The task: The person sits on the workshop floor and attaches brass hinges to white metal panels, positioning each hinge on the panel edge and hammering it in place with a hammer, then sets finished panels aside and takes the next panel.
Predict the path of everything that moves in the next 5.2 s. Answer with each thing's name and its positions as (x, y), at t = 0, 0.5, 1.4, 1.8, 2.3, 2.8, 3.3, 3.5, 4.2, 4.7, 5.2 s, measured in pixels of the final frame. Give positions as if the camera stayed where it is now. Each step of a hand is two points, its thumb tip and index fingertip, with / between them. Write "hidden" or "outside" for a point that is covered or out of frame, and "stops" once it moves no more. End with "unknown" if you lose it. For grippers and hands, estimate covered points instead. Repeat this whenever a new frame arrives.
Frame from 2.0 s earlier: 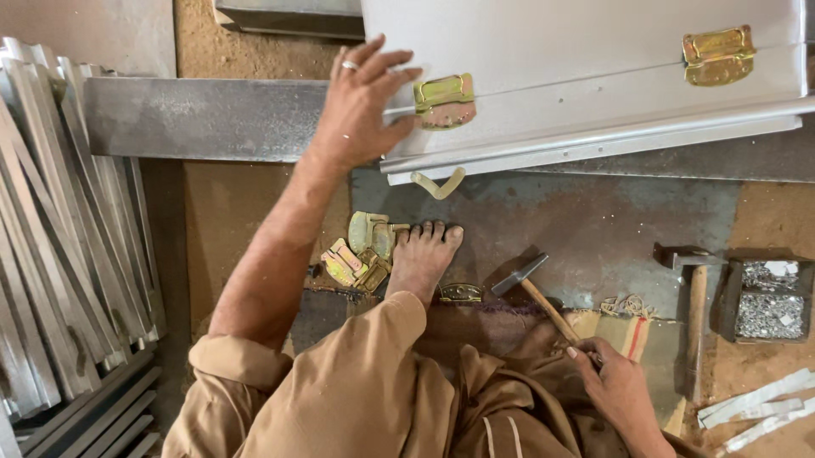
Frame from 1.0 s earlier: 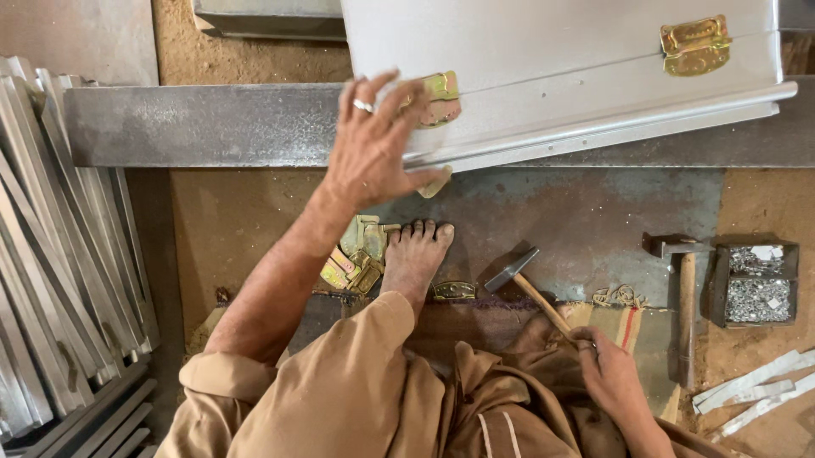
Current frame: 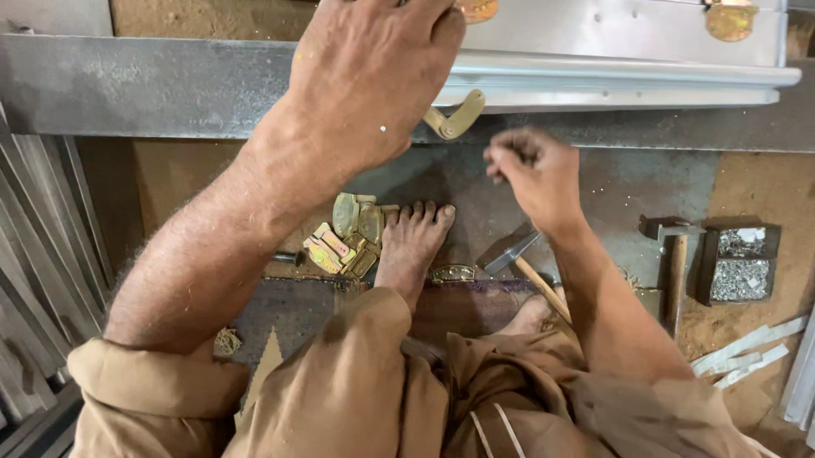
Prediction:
wooden-handled cross-peen hammer: (541, 288) (541, 288) (561, 220) (528, 136) (574, 115) (556, 125) (592, 105) (707, 147) (564, 131) (568, 166) (538, 299)
white metal panel with brass hinges: (605, 38) (587, 38) (572, 58) (573, 56) (575, 49) (575, 33) outside outside outside outside outside
brass hinge: (474, 8) (472, 15) (454, 74) (442, 70) (448, 72) (448, 72) (444, 71) (445, 69) (438, 67) (437, 66) (466, 64)
left hand: (404, 75)/(433, 25) (436, 104)/(453, 60) (446, 159)/(437, 111) (438, 100)/(452, 85) (445, 100)/(460, 86) (442, 100)/(447, 90) (440, 103)/(451, 85) (436, 102)/(448, 90) (440, 92)/(459, 70) (437, 92)/(451, 78) (429, 110)/(416, 68)
right hand: (499, 151)/(493, 147) (514, 136)/(520, 135) (574, 260)/(589, 269) (548, 184)/(564, 196) (569, 180)/(578, 191) (555, 180)/(567, 192) (607, 175)/(597, 199) (606, 188)/(589, 193) (572, 173)/(578, 185) (566, 214)/(577, 227) (581, 313)/(578, 310)

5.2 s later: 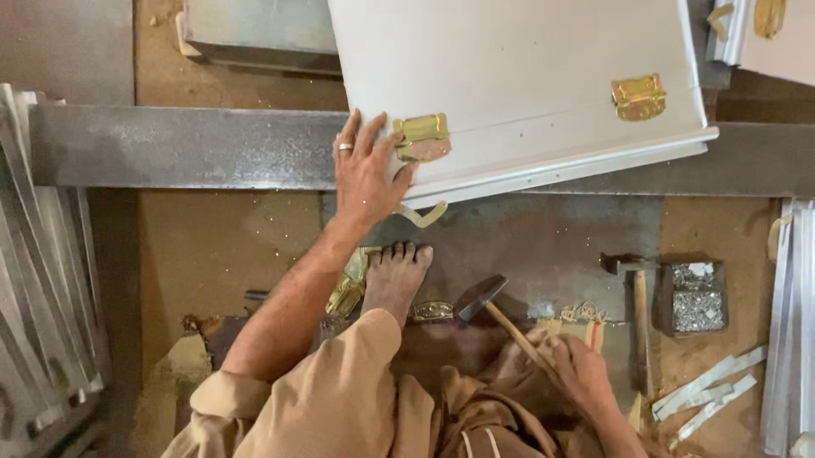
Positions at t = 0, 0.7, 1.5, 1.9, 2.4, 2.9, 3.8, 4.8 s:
wooden-handled cross-peen hammer: (514, 332) (518, 334) (518, 334) (519, 336) (515, 307) (480, 185) (509, 182) (543, 179)
white metal panel with brass hinges: (516, 79) (533, 110) (561, 107) (544, 124) (541, 123) (544, 115) (543, 93) (542, 53)
left hand: (410, 167)/(398, 136) (414, 216)/(399, 148) (439, 148)/(473, 87) (407, 201)/(421, 175) (430, 222)/(415, 183) (430, 219)/(413, 181) (424, 218)/(413, 179) (423, 213)/(416, 177)
right hand: (556, 346)/(554, 344) (561, 321)/(562, 319) (436, 167)/(443, 158) (531, 352)/(545, 342) (540, 327)/(545, 330) (502, 227)/(519, 227) (530, 218)/(528, 236) (536, 229)/(542, 231)

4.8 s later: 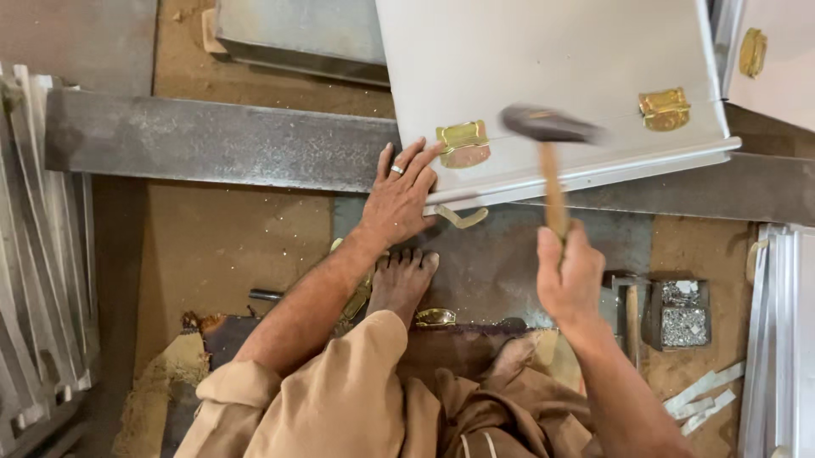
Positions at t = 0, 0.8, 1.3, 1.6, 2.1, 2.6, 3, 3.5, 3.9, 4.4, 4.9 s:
wooden-handled cross-peen hammer: (554, 193) (345, 54) (369, 66) (380, 74) (510, 344) (527, 355) (527, 355) (527, 355) (527, 355) (517, 351) (537, 187)
white metal panel with brass hinges: (554, 79) (527, 67) (527, 65) (530, 64) (550, 97) (557, 112) (565, 124) (591, 121) (543, 137) (543, 151) (539, 142)
brass hinge: (462, 144) (462, 144) (462, 144) (462, 144) (467, 145) (466, 143) (483, 123) (511, 98) (450, 170) stops
left hand: (432, 220)/(428, 186) (434, 216)/(436, 178) (436, 218)/(436, 177) (440, 220)/(434, 178) (469, 143)/(455, 121) (459, 221)/(466, 155) (440, 177)/(485, 155) (464, 149)/(516, 109) (431, 221)/(462, 197) (424, 235)/(454, 206) (421, 257)/(456, 200)
right hand: (541, 240)/(545, 243) (401, 59)/(391, 54) (412, 68)/(407, 73) (434, 93)/(446, 76) (535, 369)/(537, 362) (533, 341)/(525, 334) (508, 284)/(502, 280) (451, 157)/(452, 152) (509, 304)/(522, 304) (533, 379)/(545, 383) (545, 233)/(554, 238)

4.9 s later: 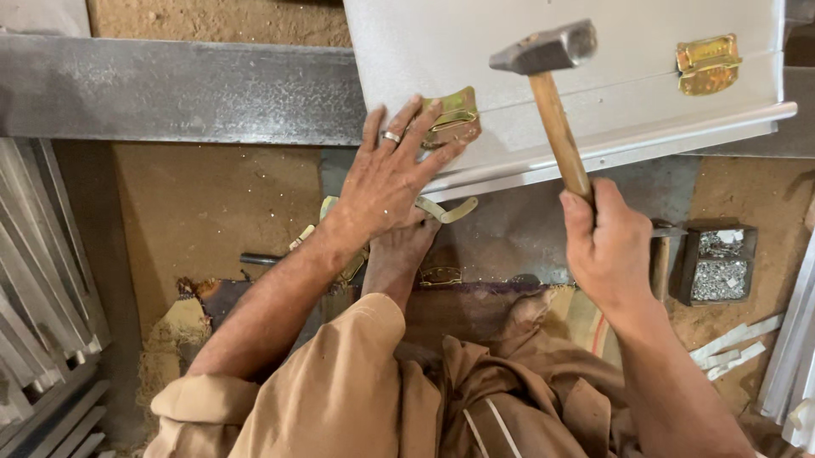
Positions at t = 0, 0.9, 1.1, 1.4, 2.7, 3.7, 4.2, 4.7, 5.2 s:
wooden-handled cross-peen hammer: (560, 135) (516, 145) (529, 137) (767, 211) (524, 299) (524, 299) (524, 299) (524, 299) (535, 296)
white metal panel with brass hinges: (567, 70) (568, 58) (564, 49) (561, 38) (562, 44) (683, 36) (685, 46) (687, 49) (597, 57)
brass hinge: (450, 118) (450, 121) (450, 119) (451, 119) (456, 110) hidden hidden hidden (482, 109)
left hand: (420, 216)/(460, 149) (422, 210)/(463, 139) (421, 203)/(465, 134) (420, 195)/(471, 128) (441, 174)/(457, 153) (559, 49)/(572, 46) (567, 52)/(587, 35) (576, 83)/(601, 42) (471, 175)/(482, 154)
right hand: (567, 192)/(578, 197) (533, 191)/(556, 197) (552, 188)/(550, 218) (755, 201)/(703, 195) (577, 304)/(573, 295) (490, 185)/(486, 176) (488, 157)/(496, 126) (480, 118)/(487, 103) (567, 323)/(578, 314)

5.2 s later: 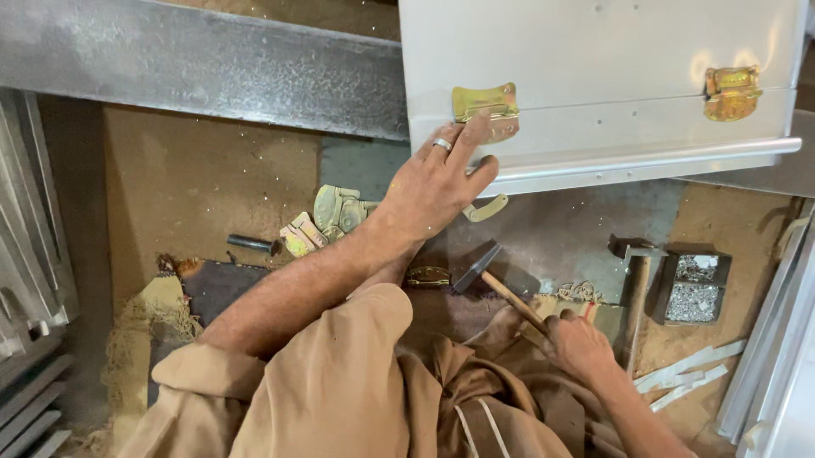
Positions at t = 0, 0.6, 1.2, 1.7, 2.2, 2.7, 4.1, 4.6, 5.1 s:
wooden-handled cross-peen hammer: (517, 305) (532, 165) (502, 142) (505, 149) (512, 153) (516, 153) hidden hidden (502, 292)
white metal panel with brass hinges: (601, 74) (594, 71) (592, 59) (593, 40) (592, 15) outside outside outside outside
brass hinge: (485, 112) (478, 117) (479, 115) (477, 114) (480, 111) (483, 110) (442, 77) stops
left hand: (467, 178)/(479, 158) (460, 177)/(470, 162) (463, 177)/(471, 160) (463, 175)/(471, 159) (465, 176)/(472, 158) (467, 174)/(473, 158) (494, 184)/(494, 181) (467, 130)/(475, 87) (545, 8)/outside
right hand: (545, 335)/(556, 327) (541, 219)/(554, 219) (528, 192)/(545, 194) (533, 191)/(531, 210) (541, 195)/(550, 193) (543, 193)/(554, 185) unknown

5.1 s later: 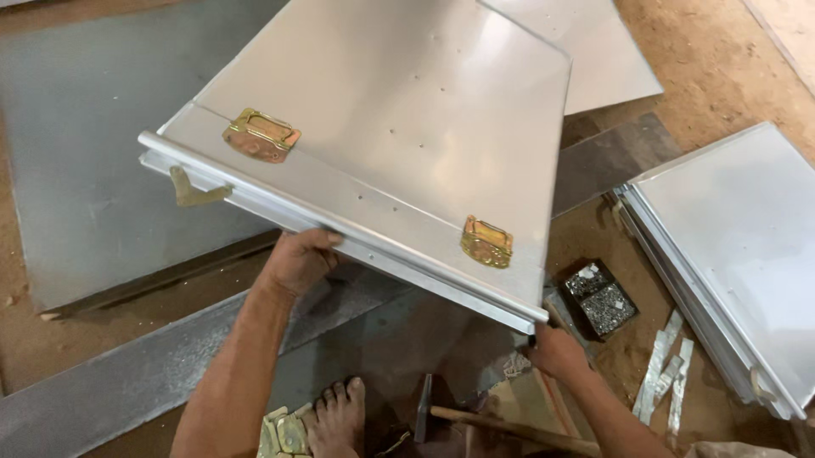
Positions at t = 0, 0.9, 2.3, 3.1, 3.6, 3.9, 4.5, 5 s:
white metal panel with brass hinges: (388, 146) (561, 54) (595, 87) hidden hidden hidden hidden hidden
plain white metal panel: (732, 254) (732, 254) outside (419, 222) (119, 213) (252, 195) (273, 264) (273, 264)
left hand: (336, 234)/(347, 220) (503, 119)/(477, 75) (466, 255)/(490, 222) (464, 189)/(443, 141) (214, 292)/(212, 279) (201, 313)/(211, 286) (290, 430)/(265, 403) (335, 428)/(305, 400)
right hand: (512, 343)/(520, 325) (523, 381)/(538, 366) (810, 293)/outside (373, 225)/(392, 181) (277, 333)/(297, 292) (287, 306)/(308, 274) (522, 351)/(529, 343) (594, 314)/(603, 298)

